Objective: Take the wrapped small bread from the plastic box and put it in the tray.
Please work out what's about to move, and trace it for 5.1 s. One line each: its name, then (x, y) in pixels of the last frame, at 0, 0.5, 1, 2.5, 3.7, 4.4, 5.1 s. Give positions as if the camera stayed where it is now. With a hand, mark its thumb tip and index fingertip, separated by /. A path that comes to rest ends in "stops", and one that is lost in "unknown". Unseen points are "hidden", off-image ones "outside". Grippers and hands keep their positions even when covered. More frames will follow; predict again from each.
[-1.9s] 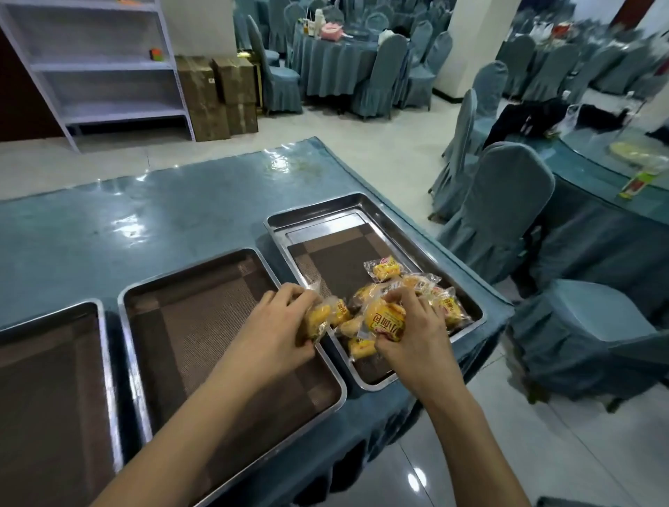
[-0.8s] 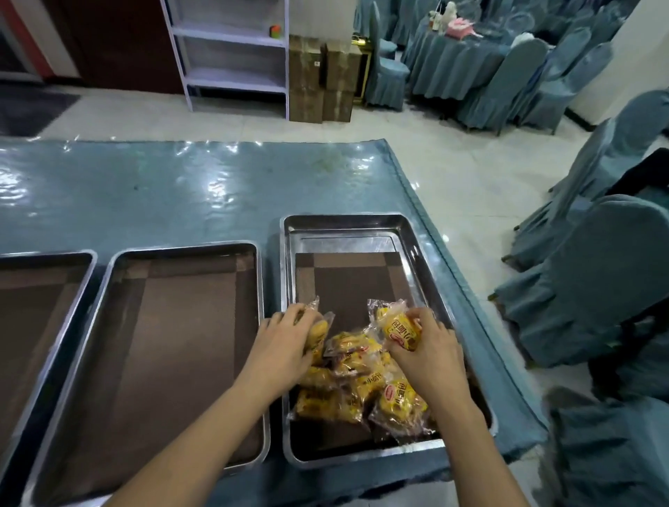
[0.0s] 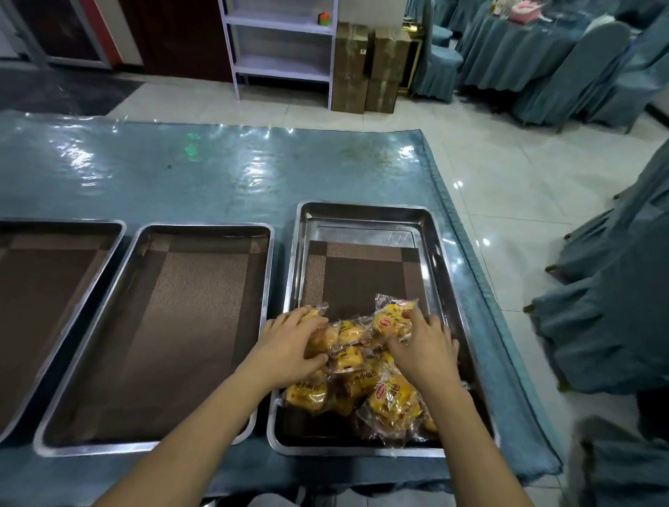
small yellow wrapped bread: (322, 335) (303, 325) (280, 379) hidden hidden hidden hidden
left hand: (328, 354)/(328, 313) (306, 335)/(312, 309) (186, 335)/(188, 312) outside outside outside outside
right hand: (388, 328)/(406, 310) (345, 314)/(346, 293) (228, 312)/(220, 293) outside outside outside outside

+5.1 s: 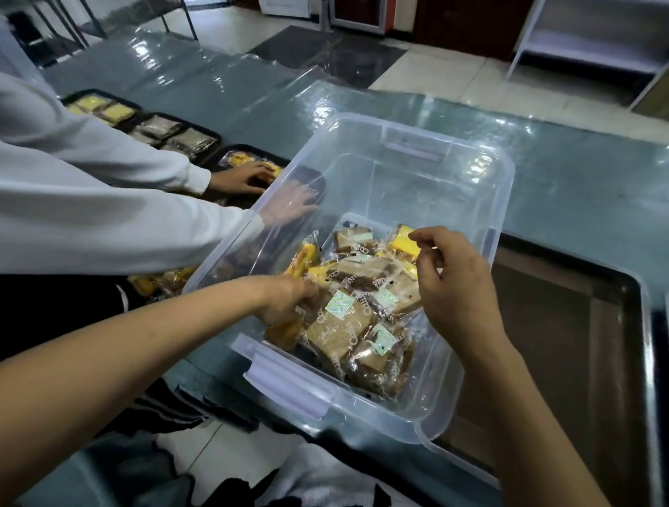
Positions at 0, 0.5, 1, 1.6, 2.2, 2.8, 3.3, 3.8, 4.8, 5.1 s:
small yellow wrapped bread: (282, 332) (284, 335) (286, 317) (284, 227) (295, 229) (316, 247) (369, 244) (520, 314) outside hidden
left hand: (299, 316)/(317, 303) (278, 337)/(292, 324) (279, 318)/(290, 305) (293, 244)/(298, 211) (304, 245)/(311, 215) (326, 256)/(335, 226) (377, 250)/(392, 219) (527, 311)/(535, 270) outside unknown
right hand: (426, 250)/(413, 234) (416, 250)/(410, 238) (412, 253)/(410, 243) (369, 287)/(366, 275) (360, 300)/(358, 270) (387, 273)/(386, 246) (440, 269)/(444, 233) (596, 349)/(601, 296) outside unknown

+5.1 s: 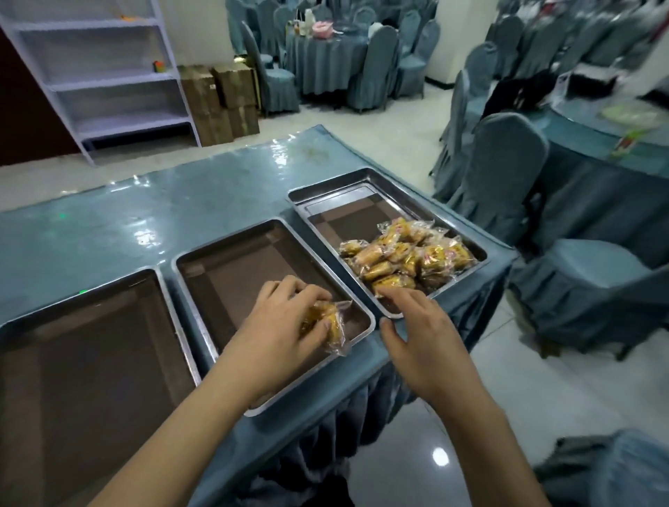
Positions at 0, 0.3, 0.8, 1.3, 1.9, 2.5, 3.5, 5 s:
small yellow wrapped bread: (326, 323) (372, 284) (396, 235) (420, 221) (430, 215) (419, 213) hidden hidden
left hand: (335, 320)/(338, 292) (381, 282)/(376, 266) (404, 234)/(399, 223) (428, 216)/(420, 207) (437, 217)/(422, 217) (423, 213)/(415, 206) (325, 286)/(312, 275) outside
right hand: (384, 317)/(382, 283) (424, 284)/(422, 254) (445, 232)/(440, 213) (454, 213)/(447, 200) (455, 205)/(444, 194) (430, 205)/(417, 194) (330, 268)/(307, 261) outside

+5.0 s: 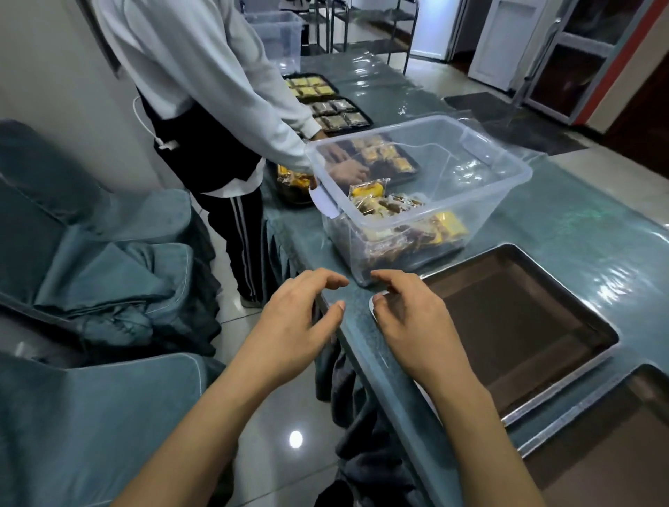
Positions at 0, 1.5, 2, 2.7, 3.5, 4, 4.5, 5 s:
brown wrapped cake slice: hidden (411, 197) (411, 197) (411, 197) (410, 211) (410, 209) (403, 181) (394, 172)
brown wrapped cake slice: hidden (407, 223) (407, 223) (407, 223) (407, 223) (407, 223) (407, 223) (395, 214)
left hand: (343, 298)/(349, 280) (400, 168)/(407, 163) (385, 176)/(395, 170) (385, 214)/(420, 191) (390, 213)/(404, 199) (393, 203)/(410, 194) (390, 173)/(406, 160) (385, 165)/(397, 151)
right hand: (379, 296)/(374, 271) (429, 180)/(432, 167) (417, 172)/(420, 166) (425, 178)/(430, 173) (425, 179)/(432, 177) (424, 179)/(430, 179) (399, 211)/(410, 201) (400, 213)/(402, 206)

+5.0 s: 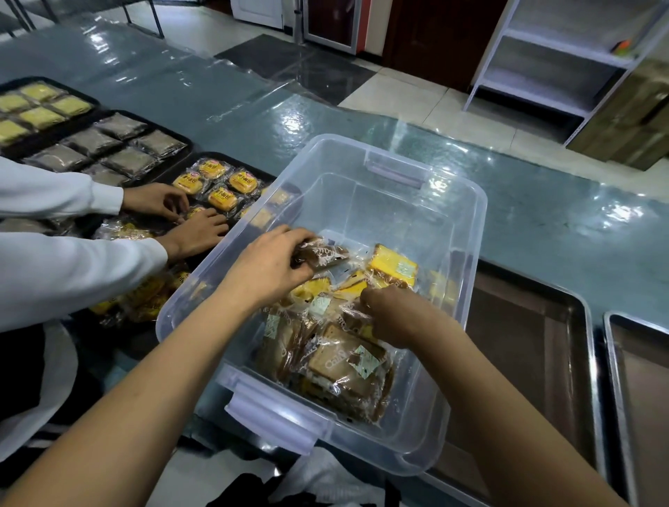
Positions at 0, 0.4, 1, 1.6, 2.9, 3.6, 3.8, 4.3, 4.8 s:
brown wrapped cake slice: (319, 254) (323, 257) (319, 263) (313, 253) (590, 284) outside outside outside outside
brown wrapped cake slice: (359, 317) (362, 341) (353, 370) (370, 305) outside outside outside outside outside
left hand: (315, 265)/(315, 231) (317, 268)/(319, 237) (314, 274)/(316, 241) (307, 267)/(306, 232) (603, 311)/(602, 263) outside outside outside outside
right hand: (376, 325)/(365, 306) (359, 328)/(358, 304) (349, 375)/(363, 335) (379, 316)/(384, 289) outside outside outside outside outside

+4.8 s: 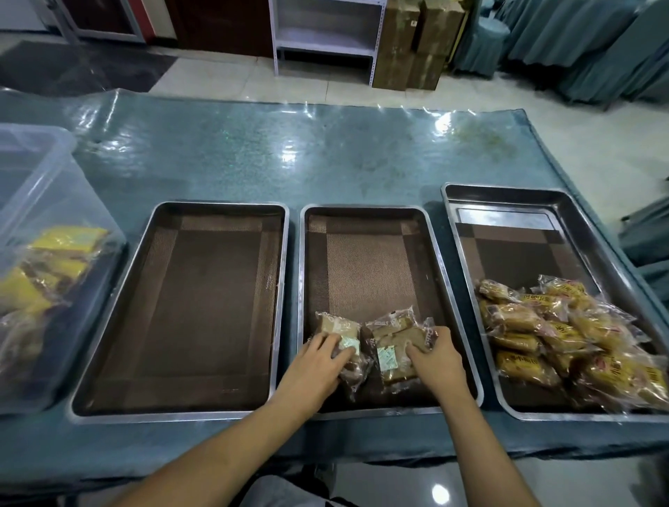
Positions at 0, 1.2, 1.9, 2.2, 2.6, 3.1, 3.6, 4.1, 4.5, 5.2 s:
brown wrapped cake slice: (344, 348) (328, 344) (328, 344) (328, 344) hidden hidden hidden hidden hidden hidden
left hand: (331, 382)/(347, 350) (290, 319)/(295, 297) (45, 328)/(54, 307) outside outside outside outside outside outside outside
right hand: (406, 347)/(428, 335) (331, 303)/(330, 281) (98, 298)/(75, 278) outside outside outside outside outside outside outside

